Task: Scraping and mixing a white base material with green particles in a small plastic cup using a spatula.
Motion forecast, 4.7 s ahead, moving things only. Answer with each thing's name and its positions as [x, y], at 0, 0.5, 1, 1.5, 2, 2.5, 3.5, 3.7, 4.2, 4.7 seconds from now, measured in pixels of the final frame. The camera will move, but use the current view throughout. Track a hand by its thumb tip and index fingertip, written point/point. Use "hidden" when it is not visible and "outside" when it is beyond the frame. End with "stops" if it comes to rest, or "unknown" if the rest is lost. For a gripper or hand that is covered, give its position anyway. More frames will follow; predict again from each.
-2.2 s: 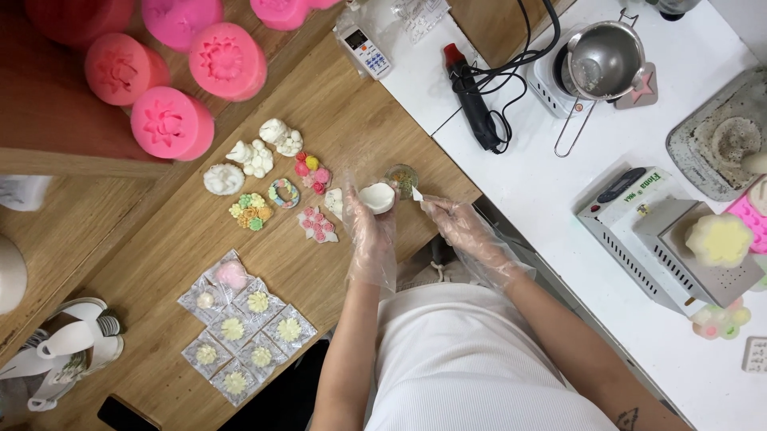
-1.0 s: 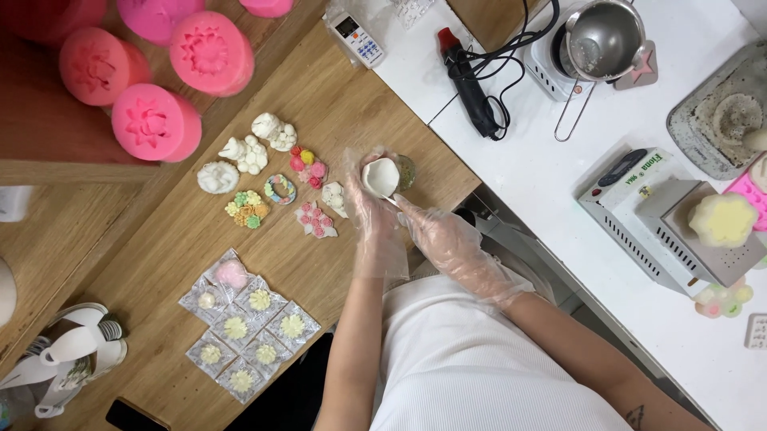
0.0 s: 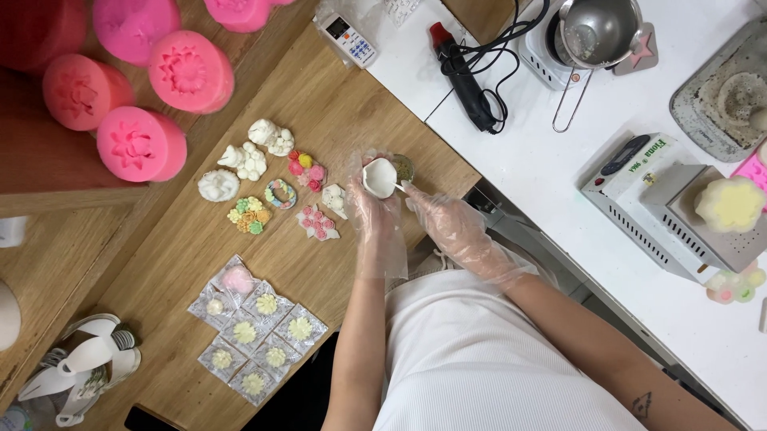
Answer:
small white cup: [379, 177] [385, 177] [381, 173] [386, 177] [390, 173] [395, 176] stops
left hand: [356, 167]/[366, 160] [359, 167]/[375, 160] [357, 155]/[363, 154] [369, 166]/[378, 157] [374, 163]/[384, 161] [379, 162]/[385, 164] [379, 161]/[385, 161] [381, 163]/[388, 164] [380, 154]/[392, 153] [379, 162]/[384, 162]

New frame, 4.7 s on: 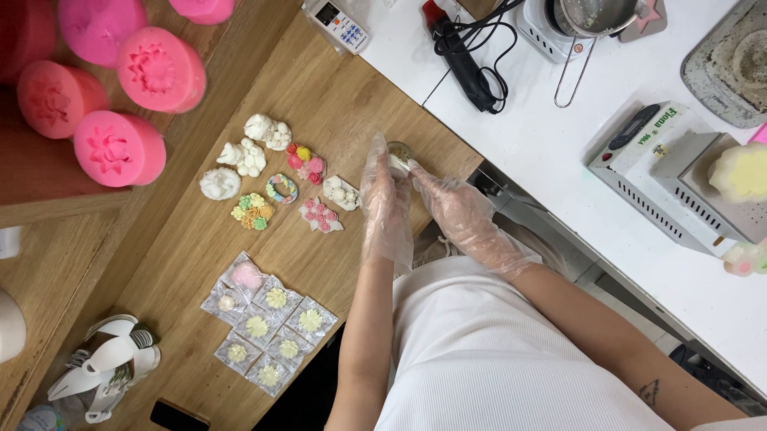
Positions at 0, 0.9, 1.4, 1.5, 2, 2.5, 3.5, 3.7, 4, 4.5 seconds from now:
small white cup: [398, 166] [398, 166] [370, 167] [374, 165] [381, 161] [384, 160] [386, 158] [386, 158] [385, 158] [387, 164]
small spatula with yellow handle: [410, 170] [411, 167] [414, 175] [410, 177] [413, 185] [420, 187] [430, 170] [432, 171] [436, 176] [409, 174]
left hand: [378, 153]/[383, 152] [376, 151]/[385, 144] [351, 157]/[357, 155] [355, 156]/[361, 153] [363, 148]/[370, 150] [367, 145]/[374, 144] [367, 144]/[376, 143] [369, 146]/[375, 143] [368, 145]/[377, 145] [368, 157]/[376, 154]
right hand: [424, 191]/[410, 165] [428, 189]/[414, 161] [416, 182]/[418, 187] [409, 183]/[418, 195] [415, 191]/[422, 193] [427, 193]/[426, 194] [438, 183]/[434, 164] [440, 185]/[437, 166] [439, 188]/[442, 171] [428, 199]/[415, 172]

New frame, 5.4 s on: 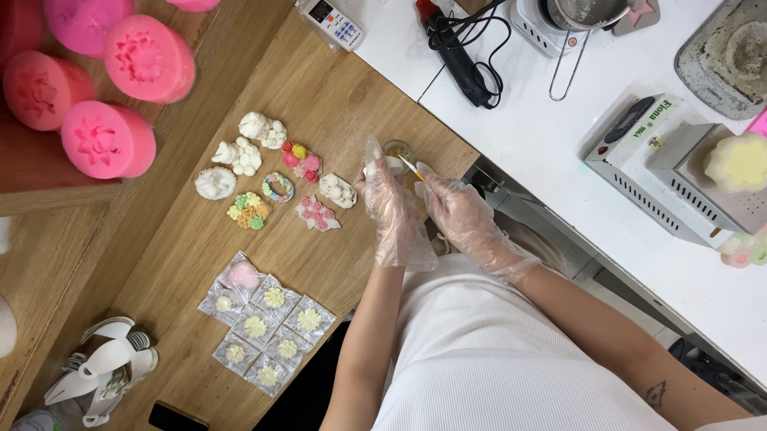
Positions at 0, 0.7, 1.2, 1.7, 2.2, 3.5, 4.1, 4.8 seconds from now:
small spatula with yellow handle: [410, 165] [403, 181] [405, 181] [405, 184] [406, 183] [407, 180] stops
left hand: [378, 157]/[369, 164] [356, 161]/[378, 152] [368, 159]/[393, 156] [366, 154]/[402, 166] [366, 165]/[381, 173] [362, 159]/[379, 177] [373, 165]/[376, 180] [376, 168]/[383, 175]
right hand: [427, 193]/[418, 166] [423, 199]/[408, 176] [421, 203]/[406, 178] [424, 205]/[409, 181] [420, 203]/[409, 179] stops

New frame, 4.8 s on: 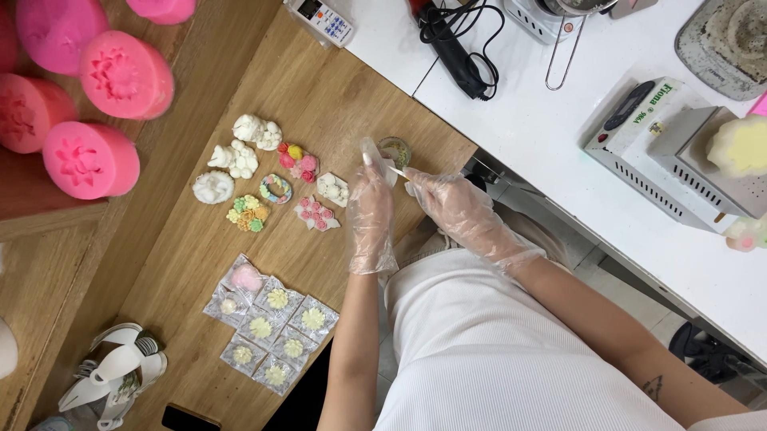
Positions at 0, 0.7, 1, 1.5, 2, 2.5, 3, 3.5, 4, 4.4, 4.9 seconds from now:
small white cup: [388, 171] [379, 168] [384, 166] [382, 163] [367, 167] [375, 159] stops
small spatula with yellow handle: [403, 174] [416, 165] [422, 170] [437, 164] [428, 158] [403, 182] [402, 174] [401, 174] [401, 176] [414, 171] [421, 171]
left hand: [370, 166]/[378, 172] [351, 155]/[381, 158] [355, 151]/[380, 173] [352, 147]/[382, 166] [332, 161]/[379, 147] [343, 153]/[366, 138] [348, 157]/[356, 140] [354, 152]/[370, 138] [346, 148]/[367, 137] [345, 159]/[354, 144] [351, 157]/[362, 141]
right hand: [416, 189]/[405, 173] [419, 170]/[423, 167] [425, 176]/[429, 171] [451, 175]/[444, 167] [434, 174]/[428, 155] [417, 197]/[406, 177] [411, 188]/[406, 172] [409, 187]/[402, 169] [411, 193]/[406, 174] [422, 181]/[417, 167] [426, 180]/[427, 171]

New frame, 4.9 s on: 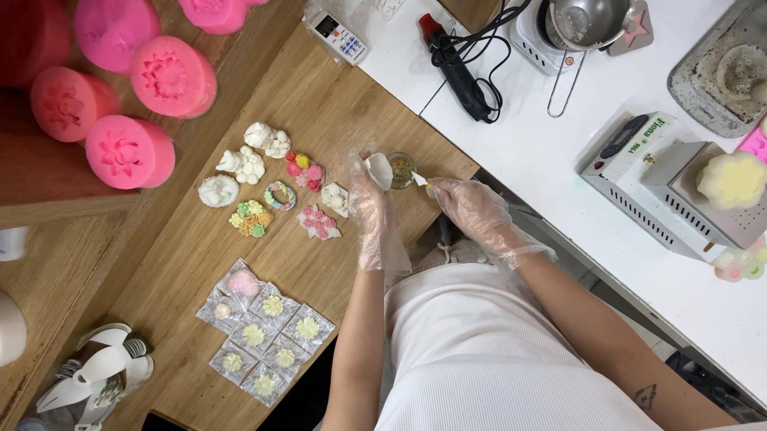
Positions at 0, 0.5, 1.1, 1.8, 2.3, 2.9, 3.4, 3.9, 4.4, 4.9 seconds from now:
small white cup: [378, 170] [375, 170] [385, 182] [387, 177] [386, 178] [382, 189] [382, 188] [386, 195] stops
small spatula with yellow handle: [425, 184] [433, 187] [435, 182] [413, 159] [415, 176] [417, 173] [420, 166] [404, 173] [414, 174] [406, 177]
left hand: [357, 167]/[368, 153] [346, 162]/[368, 152] [354, 161]/[388, 163] [364, 135]/[395, 159] [370, 149]/[389, 164] [370, 161]/[376, 177] [371, 172]/[382, 181] [367, 172]/[381, 177] [378, 172]/[385, 183] [376, 177]/[382, 187]
right hand: [431, 193]/[431, 185] [440, 197]/[438, 190] [444, 198]/[438, 179] [431, 169]/[417, 149] [436, 183]/[422, 171] [434, 179]/[422, 166] [430, 174]/[425, 160] [417, 189]/[410, 172] [419, 187]/[421, 177] [418, 192]/[417, 183]

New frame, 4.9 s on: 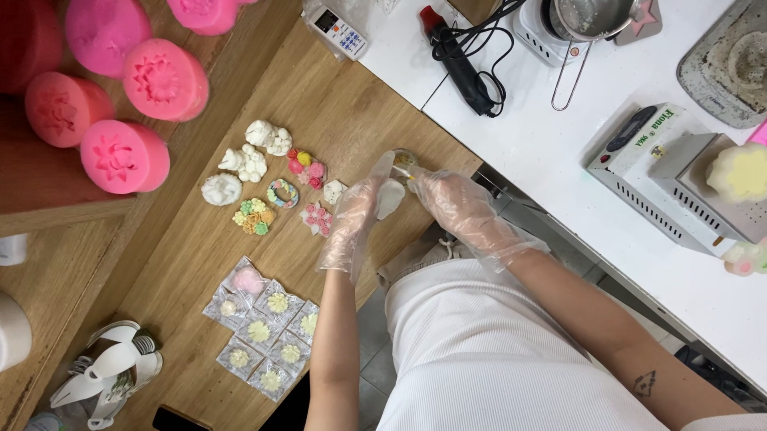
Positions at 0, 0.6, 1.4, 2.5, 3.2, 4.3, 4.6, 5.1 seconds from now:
small white cup: [388, 198] [380, 203] [379, 193] [388, 172] [389, 168] [393, 167] stops
small spatula with yellow handle: [407, 174] [416, 172] [433, 174] [415, 163] [415, 174] [421, 163] stops
left hand: [377, 174]/[383, 184] [364, 180]/[386, 178] [359, 171]/[385, 164] [371, 133]/[408, 149] [365, 143]/[384, 161] [370, 140]/[382, 163] [366, 137]/[383, 162] [363, 140]/[384, 167]
right hand: [420, 189]/[419, 180] [419, 184]/[423, 183] [437, 178]/[442, 176] [432, 174]/[423, 160] [426, 185]/[423, 171] [435, 175]/[433, 162] stops

